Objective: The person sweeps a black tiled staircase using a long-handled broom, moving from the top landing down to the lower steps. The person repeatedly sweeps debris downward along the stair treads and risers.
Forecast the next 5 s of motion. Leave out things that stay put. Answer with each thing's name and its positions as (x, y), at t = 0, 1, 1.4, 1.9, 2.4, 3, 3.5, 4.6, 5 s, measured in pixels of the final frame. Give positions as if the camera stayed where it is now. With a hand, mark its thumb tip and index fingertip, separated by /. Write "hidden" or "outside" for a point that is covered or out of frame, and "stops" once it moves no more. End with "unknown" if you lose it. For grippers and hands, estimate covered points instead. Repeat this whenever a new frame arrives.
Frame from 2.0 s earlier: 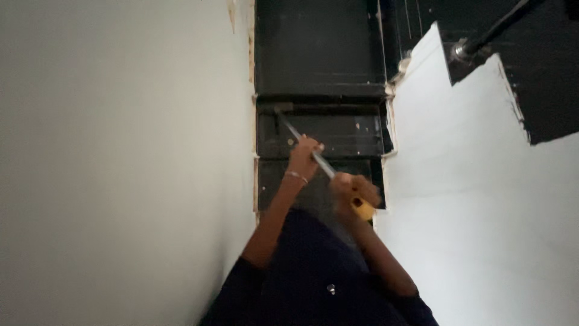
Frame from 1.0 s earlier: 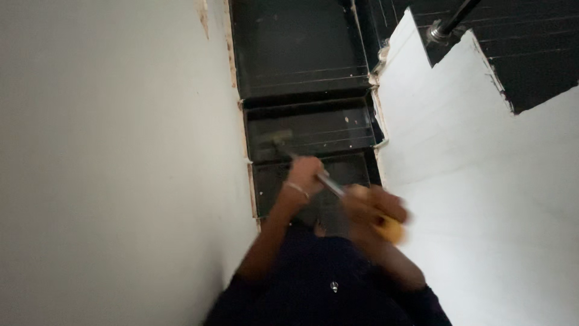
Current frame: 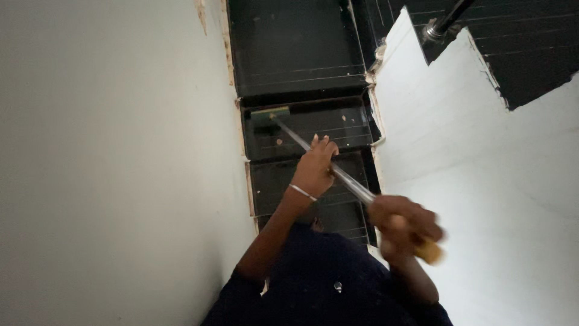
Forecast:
long-handled broom with green head and yellow grip: (337, 170) (325, 154) (333, 151) (348, 161) (355, 159) (357, 150) (357, 157) (339, 148) (335, 149)
left hand: (337, 170)/(334, 153) (360, 179)/(352, 180) (360, 171)/(353, 178) (371, 188)/(363, 191) (367, 191)/(367, 185) (377, 177)/(369, 179) (382, 192)/(376, 190) (372, 178)/(360, 179) (370, 177)/(360, 176)
right hand: (390, 208)/(385, 217) (345, 180)/(341, 192) (350, 181)/(347, 191) (356, 191)/(352, 195) (359, 189)/(356, 198) (364, 176)/(359, 183) (371, 189)/(367, 190) (361, 186)/(357, 185) (358, 181)/(353, 190)

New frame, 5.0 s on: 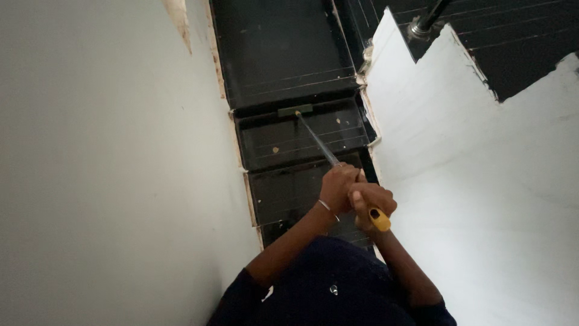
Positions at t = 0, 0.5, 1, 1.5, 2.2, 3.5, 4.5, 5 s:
long-handled broom with green head and yellow grip: (332, 159) (327, 169) (309, 182) (295, 175) (300, 181) (301, 169) (323, 181) (323, 166)
left hand: (369, 185)/(359, 184) (371, 193)/(360, 195) (350, 200)/(340, 203) (334, 189)/(326, 191) (349, 194)/(340, 201) (339, 192)/(332, 192) (358, 199)/(351, 203) (357, 195)/(349, 192)
right hand: (356, 191)/(352, 200) (362, 203)/(358, 205) (340, 221)/(334, 222) (324, 214)/(321, 217) (342, 208)/(336, 210) (322, 204)/(321, 212) (344, 218)/(340, 220) (340, 205)/(337, 206)

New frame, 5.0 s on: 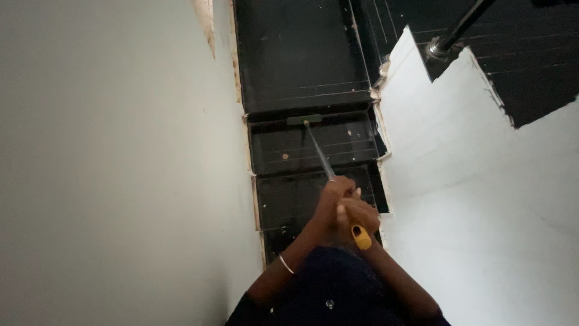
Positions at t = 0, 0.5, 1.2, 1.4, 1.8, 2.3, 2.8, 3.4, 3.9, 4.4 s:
long-handled broom with green head and yellow grip: (328, 171) (344, 179) (355, 159) (365, 168) (373, 167) (381, 158) (385, 173) (374, 179) (376, 194) (397, 225)
left hand: (359, 202)/(352, 199) (370, 210)/(367, 210) (379, 192)/(377, 184) (393, 193)/(387, 192) (402, 193)/(394, 193) (405, 189)/(401, 186) (413, 202)/(407, 201) (401, 214)/(396, 207) (383, 194)/(374, 192) (392, 220)/(386, 221)
right hand: (342, 211)/(339, 211) (361, 209)/(355, 211) (368, 188)/(364, 193) (387, 197)/(382, 207) (397, 187)/(390, 190) (398, 188)/(397, 189) (406, 200)/(403, 200) (394, 210)/(389, 216) (412, 218)/(410, 242) (495, 281)/(495, 292)

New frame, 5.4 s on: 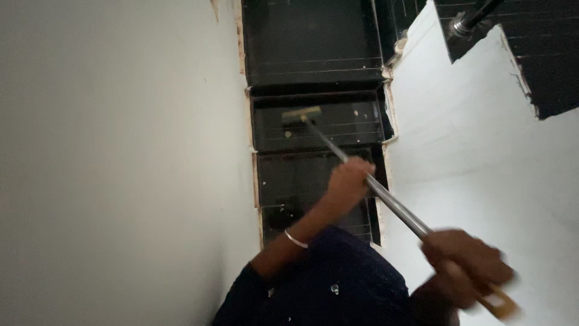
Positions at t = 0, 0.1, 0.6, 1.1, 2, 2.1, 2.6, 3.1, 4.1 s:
long-handled broom with green head and yellow grip: (375, 186) (358, 172) (385, 203) (356, 187) (337, 178) (354, 189) (377, 187) (364, 164) (368, 179)
left hand: (369, 179)/(369, 177) (358, 159)/(352, 163) (380, 199)/(373, 201) (346, 188)/(346, 185) (325, 176)/(324, 170) (341, 188)/(338, 182) (364, 180)/(363, 172) (378, 203)/(373, 197) (374, 203)/(363, 205)
right hand: (454, 257)/(447, 258) (406, 223)/(396, 222) (497, 258)/(491, 268) (441, 223)/(433, 241) (381, 213)/(374, 220) (425, 229)/(416, 237) (452, 259)/(440, 262) (369, 203)/(365, 206) (336, 219)/(341, 224)

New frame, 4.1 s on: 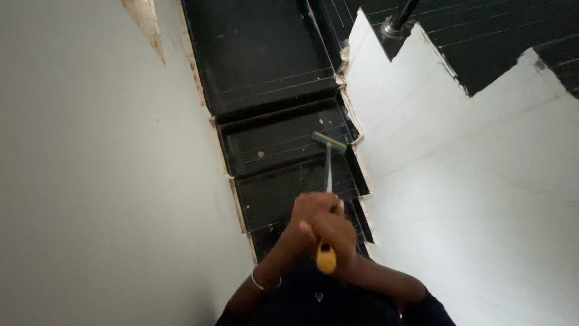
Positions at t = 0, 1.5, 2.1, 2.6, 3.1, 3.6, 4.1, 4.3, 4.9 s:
long-handled broom with green head and yellow grip: (328, 186) (330, 183) (322, 168) (327, 174) (342, 170) (345, 166) (343, 174) (335, 167) (325, 174)
left hand: (342, 205)/(332, 210) (347, 202)/(338, 204) (338, 185)/(330, 187) (347, 192)/(341, 195) (364, 201)/(369, 187) (365, 198)/(369, 189) (371, 212)/(364, 204) (366, 202)/(355, 194) (359, 196)/(349, 195)
right hand: (304, 231)/(309, 235) (308, 254)/(323, 247) (306, 216)/(313, 217) (331, 225)/(338, 234) (359, 207)/(356, 208) (360, 203)/(357, 207) (361, 217)/(362, 224) (344, 209)/(348, 214) (344, 221)/(349, 228)

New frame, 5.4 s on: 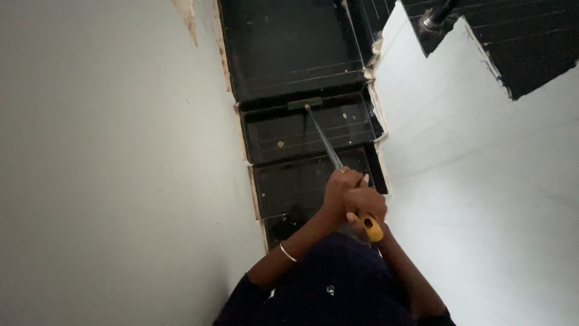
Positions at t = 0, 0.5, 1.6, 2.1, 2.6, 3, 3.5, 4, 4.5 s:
long-handled broom with green head and yellow grip: (337, 162) (331, 166) (323, 172) (314, 166) (314, 178) (316, 181) (327, 196) (331, 189) (327, 176)
left hand: (369, 185)/(363, 187) (366, 184)/(356, 191) (356, 204)/(350, 201) (348, 195)/(341, 194) (351, 209)/(342, 208) (359, 208)/(349, 208) (377, 223)/(363, 223) (372, 212)/(359, 212) (366, 204)/(355, 201)
right hand: (342, 207)/(349, 203) (342, 214)/(353, 216) (359, 211)/(348, 211) (348, 201)/(345, 208) (359, 209)/(350, 214) (368, 212)/(357, 211) (393, 229)/(383, 231) (386, 225)/(374, 221) (368, 212)/(356, 209)

